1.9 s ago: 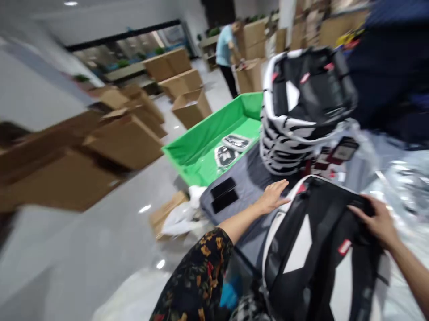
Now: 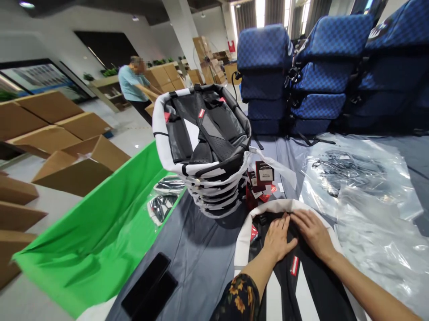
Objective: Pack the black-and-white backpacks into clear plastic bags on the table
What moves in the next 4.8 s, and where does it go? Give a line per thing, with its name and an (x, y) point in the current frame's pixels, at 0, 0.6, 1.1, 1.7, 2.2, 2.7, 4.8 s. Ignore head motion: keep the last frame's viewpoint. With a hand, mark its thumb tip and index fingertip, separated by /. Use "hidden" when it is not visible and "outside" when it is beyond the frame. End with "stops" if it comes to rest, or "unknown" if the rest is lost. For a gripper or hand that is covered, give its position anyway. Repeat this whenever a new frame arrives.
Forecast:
black-and-white backpack: (293, 272) (294, 268) (291, 268) (296, 303) (290, 281) (292, 274) (273, 292)
clear plastic bag: (382, 241) (382, 241) (382, 241) (382, 241) (382, 241) (382, 241) outside
left hand: (297, 237)/(289, 215) (298, 239)/(289, 214) (294, 238)/(288, 216) (291, 223)/(285, 209) outside (284, 292)/(284, 270) (285, 272)/(283, 253)
right hand: (301, 222)/(290, 211) (303, 211)/(301, 212) (258, 214)/(253, 212) (288, 297)/(277, 268) (286, 268)/(279, 253) outside outside

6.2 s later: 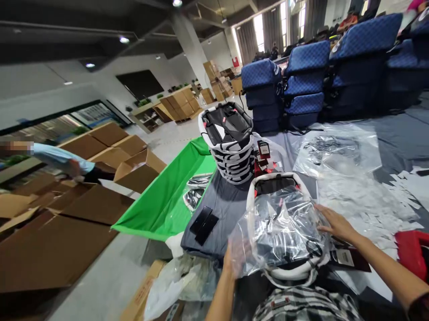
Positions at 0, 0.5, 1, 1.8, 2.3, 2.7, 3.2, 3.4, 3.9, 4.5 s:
clear plastic bag: (278, 227) (282, 230) (308, 252) (302, 253) (311, 189) (318, 196) (314, 206) (311, 203) (309, 195) (300, 225)
left hand: (237, 234)/(244, 237) (239, 240)/(241, 246) (236, 242)/(233, 241) (240, 271)/(248, 265) (247, 248)/(247, 243) (314, 262)/(316, 245) (289, 233)/(283, 242) (292, 233)/(286, 242) (276, 243)/(277, 233) (251, 228)/(254, 225)
right hand: (319, 223)/(314, 205) (337, 242)/(328, 242) outside/(374, 310) (403, 320)/(388, 314) (379, 138)/(377, 118) (323, 239)/(315, 222) (315, 262)/(311, 254) (299, 251)/(298, 243) (310, 219)/(309, 222) (367, 282)/(366, 278)

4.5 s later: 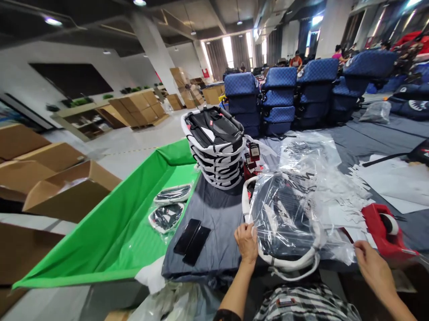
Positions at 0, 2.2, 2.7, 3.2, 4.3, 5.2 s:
black-and-white backpack: (283, 223) (276, 218) (279, 220) (277, 213) (276, 205) (276, 205)
clear plastic bag: (298, 214) (271, 196) (280, 220) (278, 213) (276, 217) (276, 217)
dark red hang tag with white label: (347, 235) hidden hidden hidden (322, 273) (334, 273)
left hand: (253, 227)/(256, 223) (231, 212)/(232, 209) (240, 248)/(239, 246) (251, 238)/(255, 244) (311, 260)/(302, 264) (320, 261)/(308, 264)
right hand: (355, 247)/(352, 245) (311, 211)/(306, 208) unknown

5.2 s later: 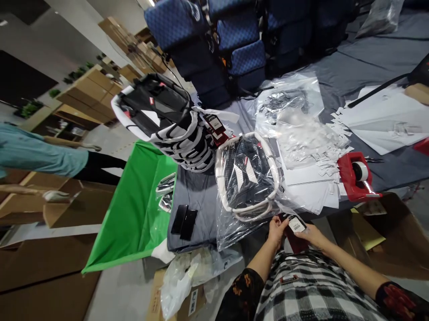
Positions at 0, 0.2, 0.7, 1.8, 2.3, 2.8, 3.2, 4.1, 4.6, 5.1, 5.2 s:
clear plastic bag: (249, 187) (249, 187) (249, 187) (252, 186) (258, 184) (258, 189) (256, 190) (262, 193) (259, 193) (259, 191) (254, 190)
dark red hang tag with white label: (296, 230) (297, 228) (297, 228) (278, 196) hidden hidden hidden hidden hidden hidden hidden
left hand: (288, 220)/(282, 221) (289, 233)/(284, 232) (290, 230)/(284, 233) (273, 202)/(274, 188) unknown
right hand: (294, 232)/(293, 229) (297, 228)/(295, 221) (299, 229)/(299, 228) (297, 167)/(292, 170) (301, 199)/(289, 196) (311, 210)/(311, 208) (305, 224)/(315, 224) (330, 247)/(341, 254) (306, 211)/(312, 219) unknown

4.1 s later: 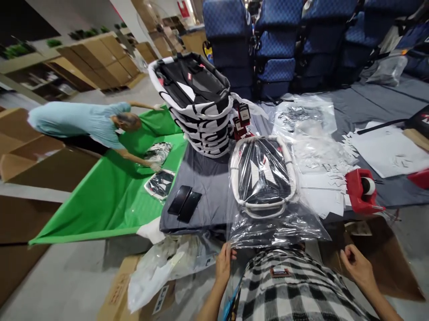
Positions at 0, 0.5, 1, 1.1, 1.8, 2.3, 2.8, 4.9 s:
clear plastic bag: (268, 192) (270, 190) (267, 189) (264, 186) (265, 185) (264, 181) (263, 182) (259, 184)
left hand: (228, 244)/(232, 245) (229, 225)/(231, 231) (224, 227)/(225, 227) (224, 228)/(225, 228) (221, 231)/(225, 228) (219, 207)/(222, 208) (255, 214)/(251, 212) (254, 205)/(247, 210)
right hand: (336, 247)/(344, 255) (314, 212)/(319, 221) unknown

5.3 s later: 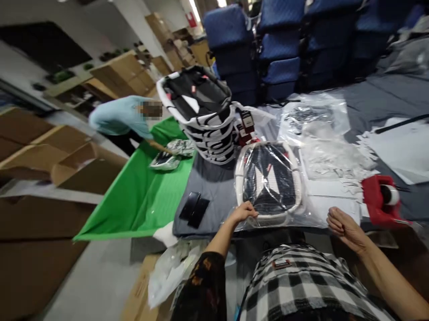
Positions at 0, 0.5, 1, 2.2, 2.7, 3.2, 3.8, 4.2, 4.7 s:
clear plastic bag: (271, 185) (265, 185) (267, 185) (270, 186) (270, 185) (270, 185) (264, 182) (265, 183) (260, 183)
left hand: (259, 214)/(254, 217) (257, 214)/(255, 217) (256, 218)/(254, 218) (244, 212)/(243, 213) (244, 211)/(243, 214) (245, 209)/(244, 213) (246, 207)/(246, 210) (246, 208)/(246, 210) (231, 199)/(234, 198)
right hand: (327, 209)/(332, 220) (277, 206)/(278, 201) (274, 220)/(277, 213) unknown

